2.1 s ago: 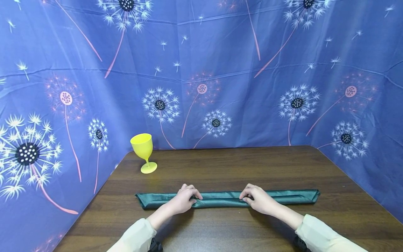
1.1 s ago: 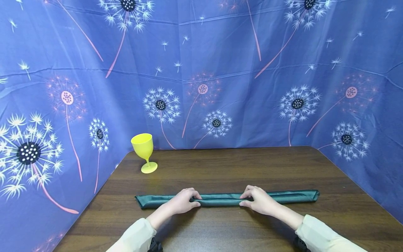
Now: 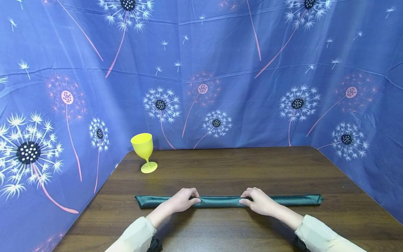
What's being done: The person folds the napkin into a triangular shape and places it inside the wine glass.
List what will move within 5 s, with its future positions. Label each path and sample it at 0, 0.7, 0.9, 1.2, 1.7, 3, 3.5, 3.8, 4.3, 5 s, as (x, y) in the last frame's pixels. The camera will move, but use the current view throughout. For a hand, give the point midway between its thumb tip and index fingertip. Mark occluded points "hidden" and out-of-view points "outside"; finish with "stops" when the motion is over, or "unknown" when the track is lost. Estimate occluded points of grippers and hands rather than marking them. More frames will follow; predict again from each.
left hand: (203, 203) (202, 202) (203, 202) (202, 204) (202, 204) (208, 207) stops
right hand: (244, 203) (245, 203) (245, 203) (245, 203) (245, 204) (243, 204) (236, 207) (236, 207) (232, 207) (233, 209)

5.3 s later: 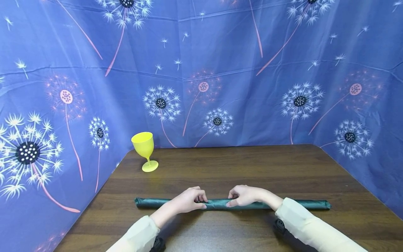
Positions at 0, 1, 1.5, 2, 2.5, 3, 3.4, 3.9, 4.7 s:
dark green satin napkin: (221, 204) (221, 196) (219, 177) (220, 161) (223, 150) (227, 150) (234, 161) (231, 165) (230, 167)
left hand: (210, 208) (210, 198) (207, 181) (196, 167) (198, 164) (197, 162) (209, 168) (216, 168) (219, 160)
right hand: (234, 208) (235, 202) (228, 183) (229, 167) (229, 152) (230, 148) (230, 143) (228, 136) (233, 123)

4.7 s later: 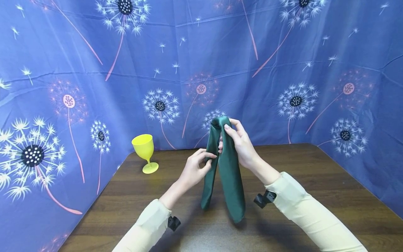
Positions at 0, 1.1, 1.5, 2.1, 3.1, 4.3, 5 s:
dark green satin napkin: (227, 166) (223, 163) (222, 162) (220, 163) (216, 163) (217, 162) (217, 160)
right hand: (229, 124) (220, 129) (219, 125) (218, 124) (220, 127) (221, 128) (223, 122)

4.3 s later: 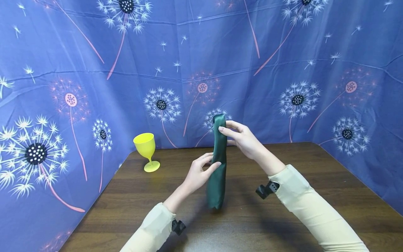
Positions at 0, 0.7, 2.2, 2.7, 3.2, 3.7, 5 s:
right hand: (222, 127) (225, 121) (224, 120) (226, 122) (224, 121) (224, 122) (220, 144)

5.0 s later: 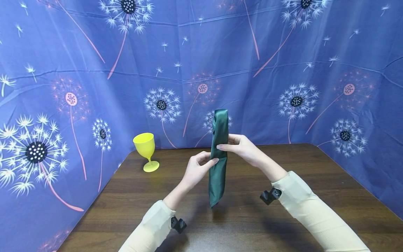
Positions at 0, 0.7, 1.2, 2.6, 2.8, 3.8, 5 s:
dark green satin napkin: (219, 157) (220, 157) (224, 154) (238, 154) (239, 154) (244, 152) (246, 153)
left hand: (222, 158) (223, 160) (218, 159) (165, 149) (159, 150) (142, 147) (146, 147)
right hand: (220, 144) (221, 144) (224, 140) (240, 140) (242, 141) (246, 139) (249, 139)

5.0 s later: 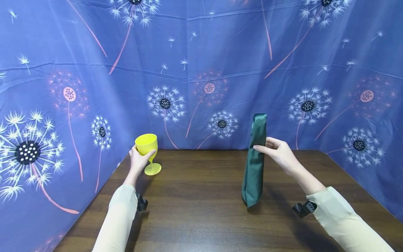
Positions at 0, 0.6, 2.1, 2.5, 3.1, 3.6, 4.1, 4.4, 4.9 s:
dark green satin napkin: (256, 160) (256, 160) (263, 161) (266, 161) (269, 162) (268, 162) (270, 159) (271, 158) (269, 152)
yellow plastic wine glass: (149, 152) (155, 154) (188, 158) (196, 163) (211, 169) (217, 173) (220, 174) (223, 174) (225, 174)
left hand: (148, 148) (155, 149) (189, 154) (198, 159) (213, 165) (220, 170) (223, 171) (225, 171) (227, 171)
right hand: (259, 146) (260, 146) (267, 146) (269, 147) (273, 148) (271, 147) (272, 145) (269, 146) (265, 143)

